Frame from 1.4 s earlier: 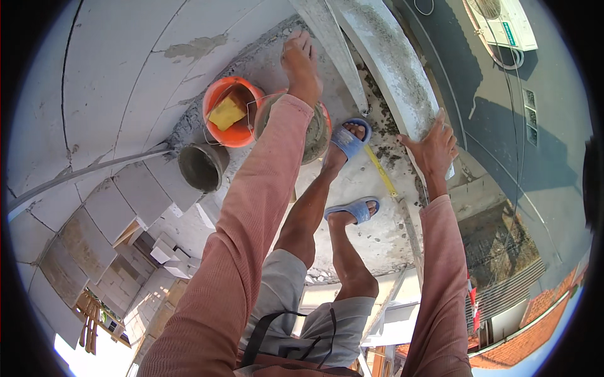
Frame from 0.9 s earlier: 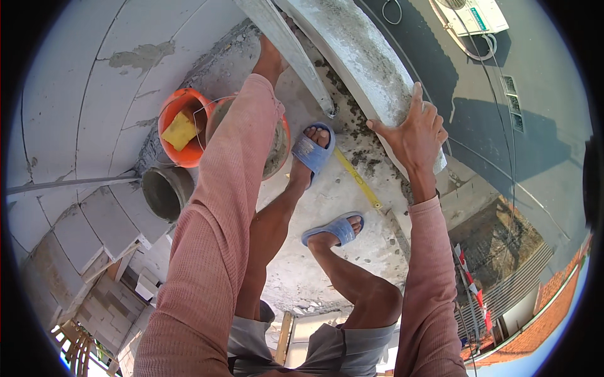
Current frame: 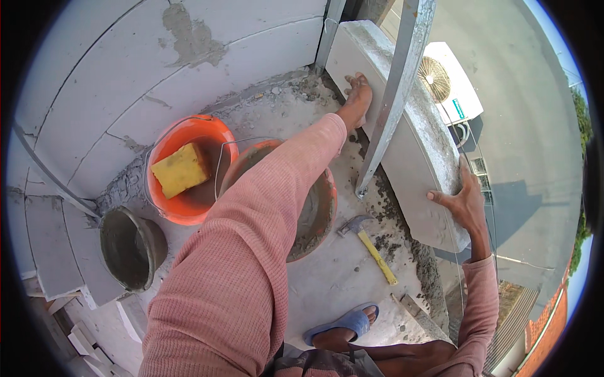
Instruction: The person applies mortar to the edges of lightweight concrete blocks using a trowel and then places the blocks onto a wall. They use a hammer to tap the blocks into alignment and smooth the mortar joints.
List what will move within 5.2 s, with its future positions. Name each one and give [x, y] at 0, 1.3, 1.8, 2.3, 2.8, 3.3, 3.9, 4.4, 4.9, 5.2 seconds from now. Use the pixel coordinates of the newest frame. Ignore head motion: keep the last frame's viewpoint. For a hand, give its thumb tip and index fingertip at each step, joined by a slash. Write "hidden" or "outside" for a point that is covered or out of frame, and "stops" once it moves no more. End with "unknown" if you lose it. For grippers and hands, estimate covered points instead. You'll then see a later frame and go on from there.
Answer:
yellow-handled claw hammer: [368, 244] [368, 244] [368, 244] [368, 244] [368, 244] [368, 244] [368, 244] [371, 244] [509, 245] [485, 250]
white lightweight concrete block: [408, 137] [413, 144] [428, 147] [419, 153] [424, 167] [424, 156] stops
left hand: [358, 68]/[348, 76] [365, 69]/[369, 82] [382, 70]/[383, 84] [378, 75]/[386, 82] [389, 75]/[391, 83] [378, 69]/[375, 81] [372, 69]/[362, 76] [377, 67]/[380, 77] [373, 50]/[384, 67] [373, 49]/[385, 65]
right hand: [429, 195]/[464, 156] [435, 186]/[470, 156] [445, 192]/[480, 162] [435, 188]/[467, 154] [451, 221]/[476, 189] [450, 229]/[477, 188] [406, 278]/[414, 263] [376, 260]/[382, 253] [488, 273]/[482, 263] [495, 256]/[486, 257]

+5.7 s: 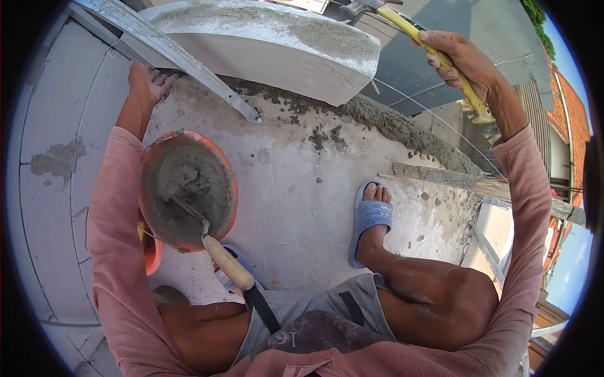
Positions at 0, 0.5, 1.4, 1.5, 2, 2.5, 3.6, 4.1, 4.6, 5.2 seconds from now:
yellow-handled claw hammer: [415, 34] [382, 42] outside outside outside [200, 5] [352, 31] [355, 12] [349, 35] outside
left hand: [136, 55]/[152, 60] outside [282, 38]/[224, 22] [283, 39]/[226, 23] unknown
right hand: [423, 34]/[415, 47] [390, 40]/[386, 54] outside outside outside outside [386, 33]/[373, 28] [383, 24]/[373, 23] [382, 40]/[372, 33] [386, 0]/[372, 10]

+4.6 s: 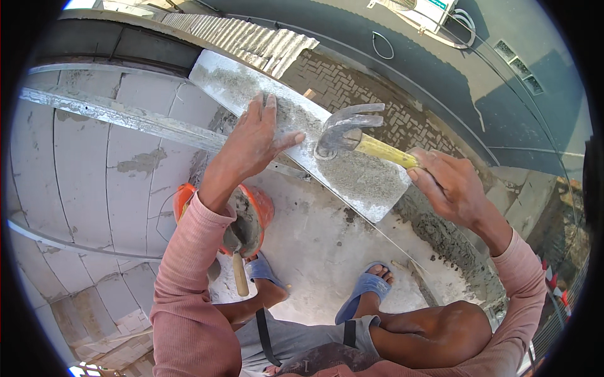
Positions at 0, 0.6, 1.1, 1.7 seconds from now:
yellow-handled claw hammer: [382, 151] [426, 78] [402, 84] [373, 117]
left hand: [300, 136]/[268, 96] [293, 137]/[262, 96] [291, 138]/[261, 96] [292, 117]/[276, 94]
right hand: [413, 172]/[412, 153] [449, 106]/[432, 109] [428, 111]/[415, 108] [405, 153]/[408, 127]

